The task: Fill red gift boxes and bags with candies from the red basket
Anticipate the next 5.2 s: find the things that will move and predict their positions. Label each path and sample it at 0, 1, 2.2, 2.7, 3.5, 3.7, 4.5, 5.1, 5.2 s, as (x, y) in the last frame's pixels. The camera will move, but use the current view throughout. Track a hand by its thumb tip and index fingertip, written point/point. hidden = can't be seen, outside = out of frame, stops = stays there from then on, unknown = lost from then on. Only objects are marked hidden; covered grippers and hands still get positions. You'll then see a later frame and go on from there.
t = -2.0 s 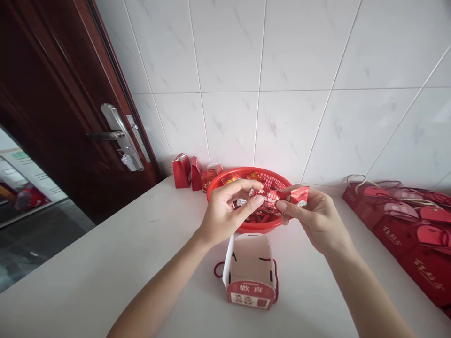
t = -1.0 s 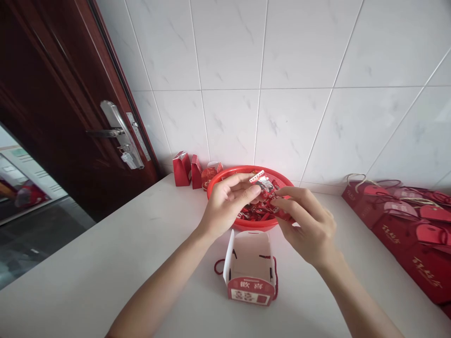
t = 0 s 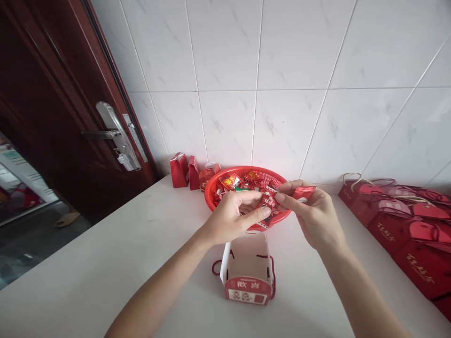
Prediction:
handful of red wrapped candies: (275, 199) (283, 199) (283, 199) (278, 201) (286, 197) (285, 197) (285, 197) (289, 194) (288, 194)
left hand: (273, 209)/(274, 214) (227, 203)/(235, 205) (247, 192)/(242, 201) (257, 184)/(258, 184) (244, 220)/(249, 218) (245, 221)/(250, 219) (249, 218)/(255, 221) (249, 202)/(248, 199) (248, 198)/(236, 194)
right hand: (277, 194)/(281, 193) (280, 184)/(279, 186) (285, 183)/(281, 183) (271, 187)/(276, 191) (281, 182)/(282, 185) (280, 183)/(280, 186) (280, 184)/(281, 187) (284, 182)/(286, 184) (284, 182)/(286, 185)

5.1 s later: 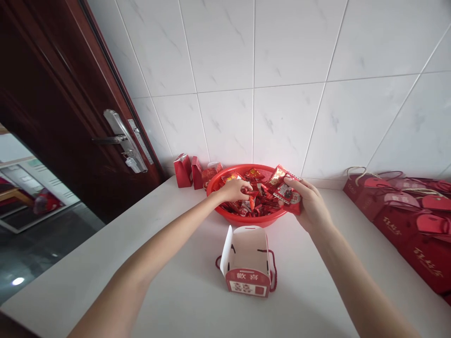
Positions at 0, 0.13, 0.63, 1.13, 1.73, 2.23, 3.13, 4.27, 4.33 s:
handful of red wrapped candies: (286, 190) (285, 189) (287, 189) (286, 189) (285, 191) (279, 196) (270, 205) (250, 241) (250, 245)
left hand: (250, 199)/(249, 196) (249, 195)/(237, 192) (245, 182)/(242, 190) (247, 191)/(247, 193) (249, 198)/(248, 206) (254, 192)/(255, 187) (235, 237)/(241, 246) (240, 232)/(240, 233) (237, 231)/(236, 236)
right hand: (280, 178)/(284, 180) (280, 178)/(283, 180) (281, 177)/(285, 181) (281, 178)/(284, 181) (279, 179)/(282, 182) (272, 183)/(274, 186) (259, 199)/(261, 201) (238, 217)/(240, 224) (239, 218)/(241, 226)

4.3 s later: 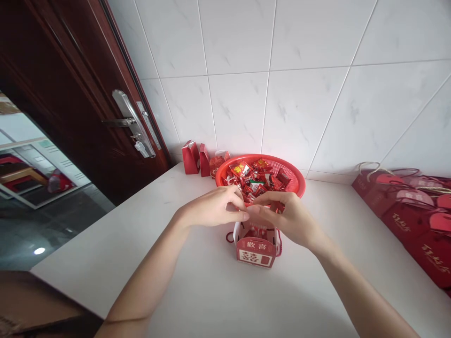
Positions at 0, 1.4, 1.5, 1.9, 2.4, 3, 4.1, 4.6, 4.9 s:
red gift box with cord handles: (256, 242) (256, 241) (256, 241) (258, 244) (264, 248) (268, 249) (266, 252) stops
left hand: (247, 217)/(246, 221) (242, 228)/(242, 227) (243, 228)/(243, 227) (253, 236)/(252, 227) (275, 260)/(279, 220) (284, 252)/(277, 245) (269, 235)/(266, 226) (256, 224)/(259, 217) (247, 235)/(249, 225)
right hand: (252, 203)/(252, 211) (268, 208)/(259, 207) (269, 208)/(259, 207) (272, 234)/(249, 225) (269, 242)/(261, 239) (288, 228)/(285, 222) (299, 239)/(295, 235) (274, 249)/(275, 238) (273, 248)/(276, 239)

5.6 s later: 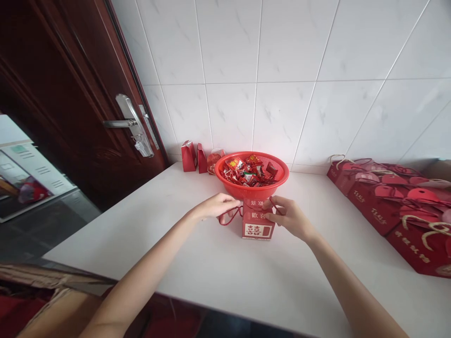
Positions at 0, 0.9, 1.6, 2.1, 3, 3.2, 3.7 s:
red gift box with cord handles: (258, 219) (266, 212) (284, 209) (283, 213) (285, 212) (293, 215) (340, 204)
left hand: (246, 204)/(237, 213) (266, 194)/(273, 192) (280, 197)/(292, 187) (280, 206)/(290, 191) (281, 204)/(284, 203) (289, 208)/(290, 198) (305, 312)/(295, 302)
right hand: (266, 214)/(266, 211) (264, 189)/(278, 195) (278, 191)/(285, 192) (284, 193)/(285, 193) (286, 186)/(287, 190) (291, 191)/(296, 194) (358, 180)/(354, 179)

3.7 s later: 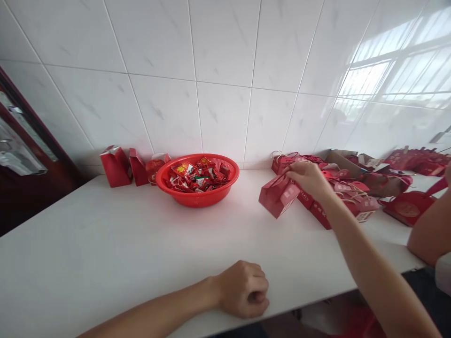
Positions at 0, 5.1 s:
left hand: (262, 301)/(252, 297) (203, 226)/(202, 228)

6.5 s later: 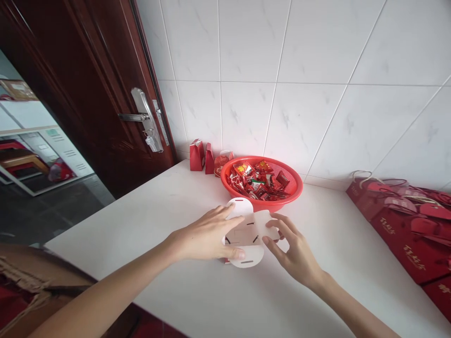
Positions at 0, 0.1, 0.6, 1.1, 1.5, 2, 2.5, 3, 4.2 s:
red and white wrapped candies: hidden hidden hidden hidden hidden hidden (267, 179) (269, 178) (295, 175)
left hand: (247, 256)/(248, 226) (249, 255)/(245, 232) (251, 211)/(255, 206) (251, 204)/(258, 198) (254, 204)/(260, 204) (261, 196)/(264, 193) (266, 182)/(270, 176) (266, 181)/(272, 173) (269, 184)/(268, 187)
right hand: (267, 234)/(266, 229) (267, 232)/(266, 228) (279, 211)/(279, 222) (268, 234)/(266, 241) (267, 236)/(265, 242) (267, 237)/(265, 243) (267, 238)/(264, 243) (267, 235)/(265, 242) (296, 162)/(298, 166)

